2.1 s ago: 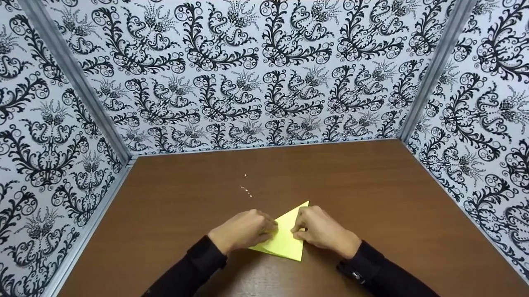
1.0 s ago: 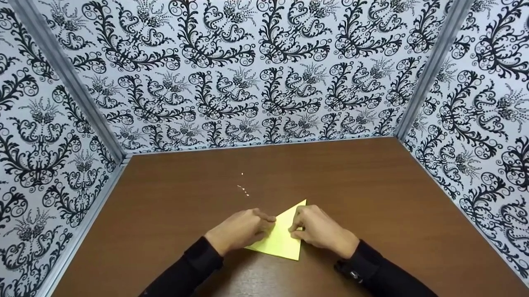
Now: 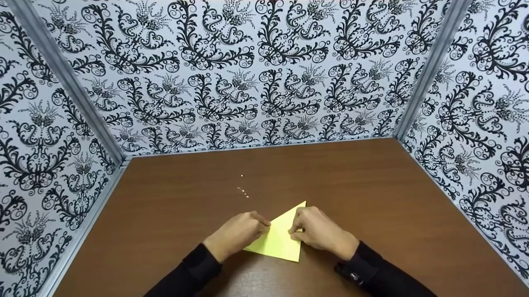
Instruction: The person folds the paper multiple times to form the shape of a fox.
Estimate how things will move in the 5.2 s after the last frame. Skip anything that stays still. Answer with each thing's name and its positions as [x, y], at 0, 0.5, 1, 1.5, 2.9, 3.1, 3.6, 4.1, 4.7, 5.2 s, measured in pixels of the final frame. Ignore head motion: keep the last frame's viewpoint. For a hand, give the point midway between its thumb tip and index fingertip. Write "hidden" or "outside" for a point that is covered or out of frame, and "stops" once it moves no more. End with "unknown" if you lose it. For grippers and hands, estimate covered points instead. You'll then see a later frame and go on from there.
left hand: [266, 236] [264, 235] [259, 239] [257, 238] [242, 250] [238, 253] [232, 257] [228, 259] [234, 252] [258, 238]

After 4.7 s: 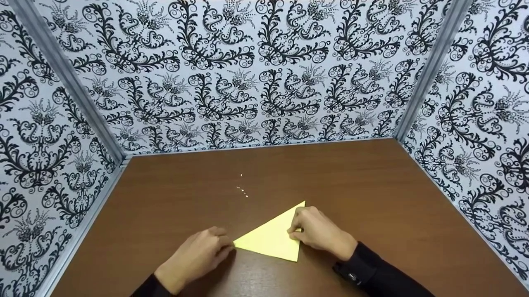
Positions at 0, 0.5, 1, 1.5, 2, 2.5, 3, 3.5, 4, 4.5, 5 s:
yellow origami paper: [278, 237] [279, 237] [280, 236] [281, 235] [281, 235] [281, 235] [281, 234] [281, 234] [276, 215] [272, 194] [270, 193]
left hand: [233, 251] [257, 238] [270, 250] [270, 249] [269, 249] [267, 251] [268, 250] [268, 250] [267, 222] [264, 189] [262, 190]
right hand: [291, 237] [291, 237] [291, 237] [304, 209] [301, 206] [299, 211] [298, 209] [298, 206] [301, 194] [299, 184] [301, 184]

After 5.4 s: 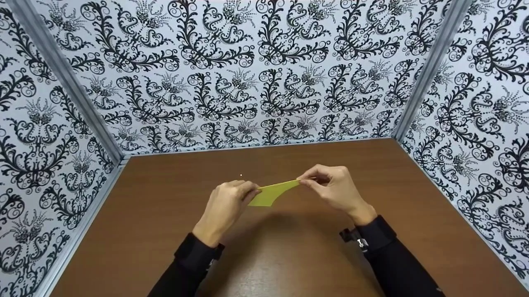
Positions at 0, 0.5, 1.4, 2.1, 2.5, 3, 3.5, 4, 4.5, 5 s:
yellow origami paper: [266, 195] [266, 196] [268, 209] [258, 194] [251, 191] [258, 196] [266, 205] [273, 209] [272, 210] [278, 197]
left hand: [260, 194] [262, 196] [269, 202] [250, 191] [243, 190] [253, 195] [264, 201] [274, 203] [273, 204] [260, 197]
right hand: [302, 184] [289, 187] [277, 201] [304, 183] [313, 174] [292, 184] [280, 199] [278, 203] [280, 204] [292, 194]

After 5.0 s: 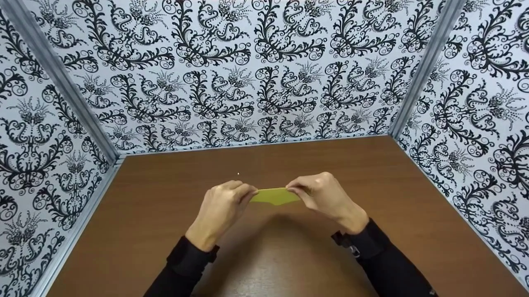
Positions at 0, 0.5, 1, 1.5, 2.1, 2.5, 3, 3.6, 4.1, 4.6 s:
yellow origami paper: [275, 196] [286, 187] [289, 187] [283, 202] [280, 219] [279, 224] [281, 229] stops
left hand: [257, 196] [243, 188] [240, 181] [257, 190] [260, 208] [257, 214] [253, 219] [267, 229] [265, 233] [266, 234]
right hand: [290, 192] [302, 182] [307, 182] [297, 192] [288, 203] [292, 208] [296, 212] [296, 214] [296, 213] [287, 229]

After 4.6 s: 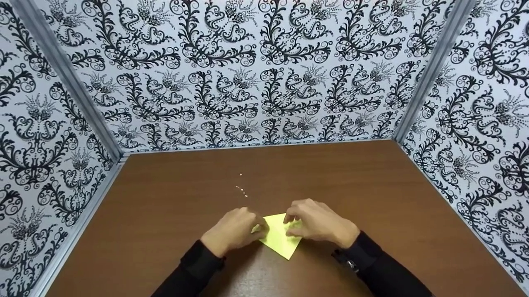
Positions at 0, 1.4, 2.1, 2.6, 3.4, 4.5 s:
left hand: [267, 235] [266, 234] [265, 234] [265, 234] [264, 235] [254, 229]
right hand: [288, 231] [287, 247] [288, 251] [288, 247] [284, 234] [283, 220]

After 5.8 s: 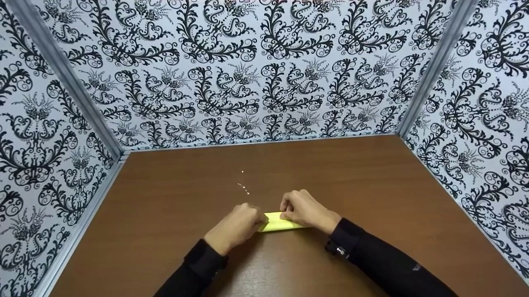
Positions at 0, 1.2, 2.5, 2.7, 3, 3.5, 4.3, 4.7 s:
left hand: [260, 228] [278, 229] [279, 234] [278, 235] [272, 236] [263, 238] [272, 229] [271, 231]

